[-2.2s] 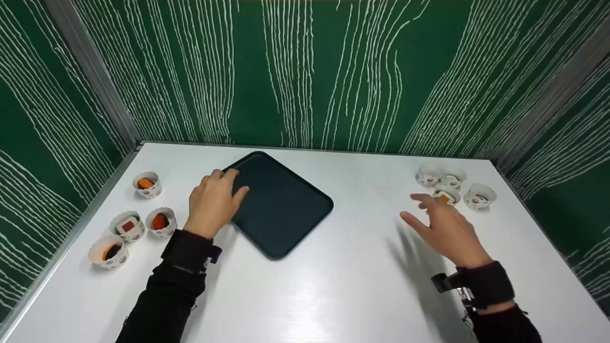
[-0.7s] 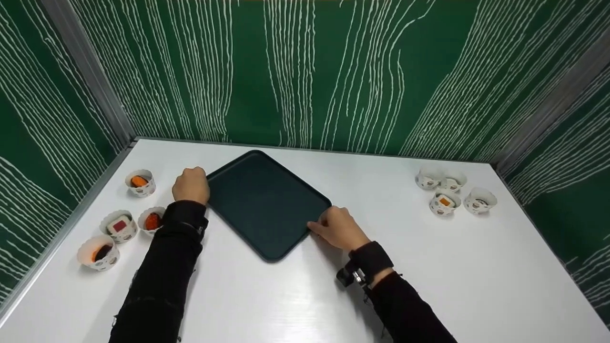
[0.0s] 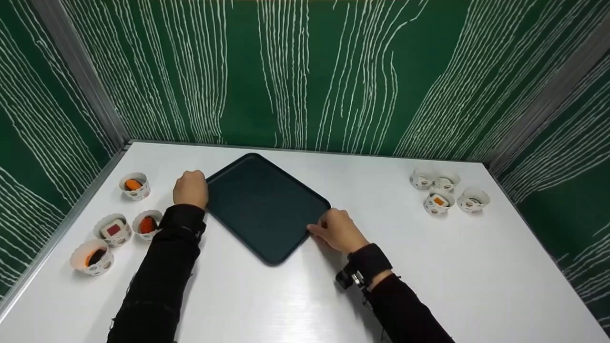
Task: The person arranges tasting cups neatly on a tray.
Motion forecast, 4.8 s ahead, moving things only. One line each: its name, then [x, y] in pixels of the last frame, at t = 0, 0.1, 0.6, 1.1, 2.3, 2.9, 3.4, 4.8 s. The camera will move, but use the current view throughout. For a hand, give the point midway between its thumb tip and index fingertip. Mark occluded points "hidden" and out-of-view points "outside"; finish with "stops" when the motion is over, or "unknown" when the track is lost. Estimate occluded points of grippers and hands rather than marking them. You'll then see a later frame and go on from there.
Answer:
dark green rectangular tray: [265, 207] [266, 207] [274, 211] [292, 216] [321, 221] [325, 219] [327, 223] [324, 224]
left hand: [211, 178] [213, 178] [219, 181] [237, 191] [263, 233] [270, 236] [270, 244] [247, 206]
right hand: [327, 233] [329, 233] [342, 235] [366, 236] [391, 219] [393, 210] [393, 214] [396, 209]

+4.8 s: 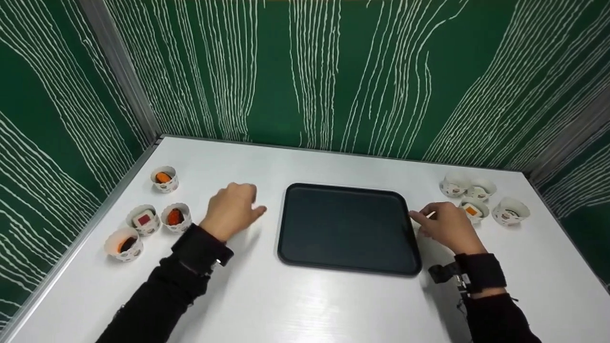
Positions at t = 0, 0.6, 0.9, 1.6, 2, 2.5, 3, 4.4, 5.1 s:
paper cup with orange-topped sushi: [164, 179] [164, 179] [164, 179] [164, 179] [169, 179] [170, 182] [171, 182] [268, 193] [310, 227]
left hand: [270, 205] [216, 160] [193, 158] [177, 165] [180, 173] [183, 180] [188, 173] [290, 193] [330, 225]
right hand: [424, 217] [414, 216] [411, 218] [411, 222] [411, 223] [411, 225] [410, 226] [403, 223] [390, 229]

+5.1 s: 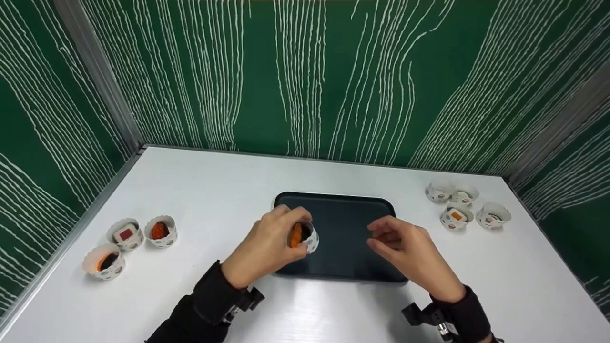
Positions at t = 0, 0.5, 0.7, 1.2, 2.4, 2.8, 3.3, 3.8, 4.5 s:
paper cup with orange-topped sushi: [302, 237] [315, 250] [319, 254] [326, 258] [335, 252] [340, 254] [343, 256] [326, 237] [300, 209]
left hand: [321, 233] [334, 246] [338, 251] [345, 253] [341, 246] [344, 248] [344, 252] [319, 222] [306, 213]
right hand: [380, 236] [362, 247] [355, 251] [349, 255] [348, 252] [346, 252] [345, 253] [331, 234] [306, 209]

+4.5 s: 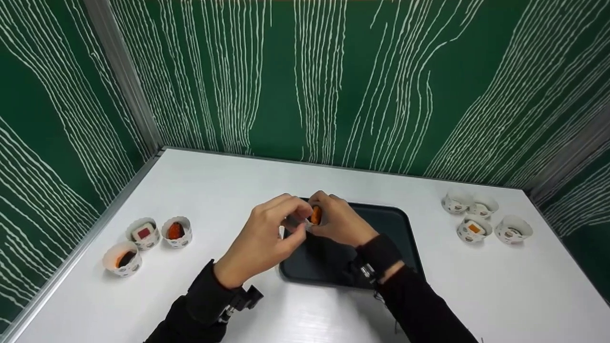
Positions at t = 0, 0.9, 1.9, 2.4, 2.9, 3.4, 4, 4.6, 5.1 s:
paper cup with orange-topped sushi: [315, 215] [306, 203] stops
left hand: [321, 220] [321, 219] [322, 220] [322, 221] [326, 224] [331, 229] [338, 233] [341, 241] [282, 231]
right hand: [320, 216] [312, 201] [314, 194] [324, 195] [339, 200] [356, 214] [377, 239] [388, 259] [386, 264]

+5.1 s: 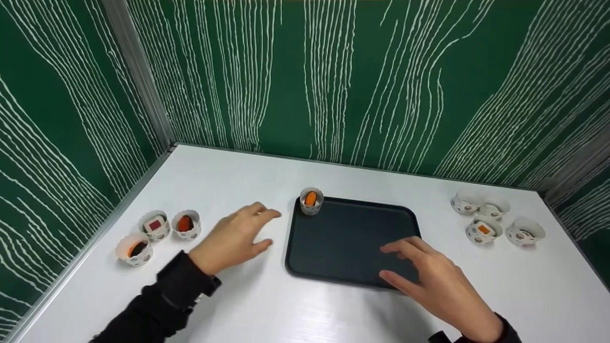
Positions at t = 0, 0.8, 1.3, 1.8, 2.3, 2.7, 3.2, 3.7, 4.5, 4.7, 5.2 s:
paper cup with red roe sushi: [186, 224] [186, 224] [186, 224] [190, 223] [195, 223] [199, 219] [210, 219] [233, 224] [276, 233] [288, 236] [323, 249]
left hand: [289, 227] [212, 219] [205, 221] [207, 224] [214, 224] [216, 217] [227, 215] [248, 219] [292, 230] [303, 233] [338, 247]

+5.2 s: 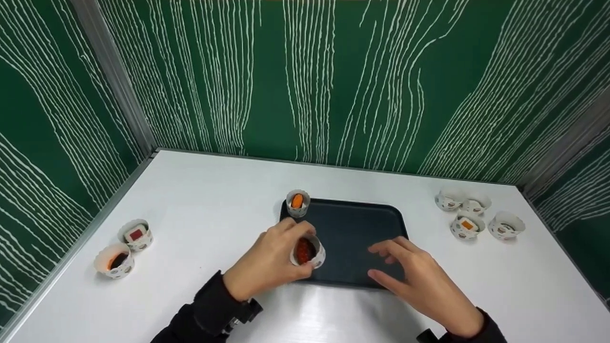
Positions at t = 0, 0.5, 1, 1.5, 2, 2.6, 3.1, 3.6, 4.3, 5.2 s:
paper cup with red roe sushi: [307, 252] [335, 266] [345, 267] [347, 266] [346, 261] [349, 257] [357, 259] [362, 261] [367, 267] [365, 267]
left hand: [325, 249] [354, 262] [365, 265] [366, 262] [359, 256] [358, 253] [356, 253] [360, 260] [365, 264] [352, 254]
right hand: [380, 261] [376, 265] [374, 263] [370, 264] [369, 261] [368, 258] [368, 257] [368, 258] [367, 263] [366, 262]

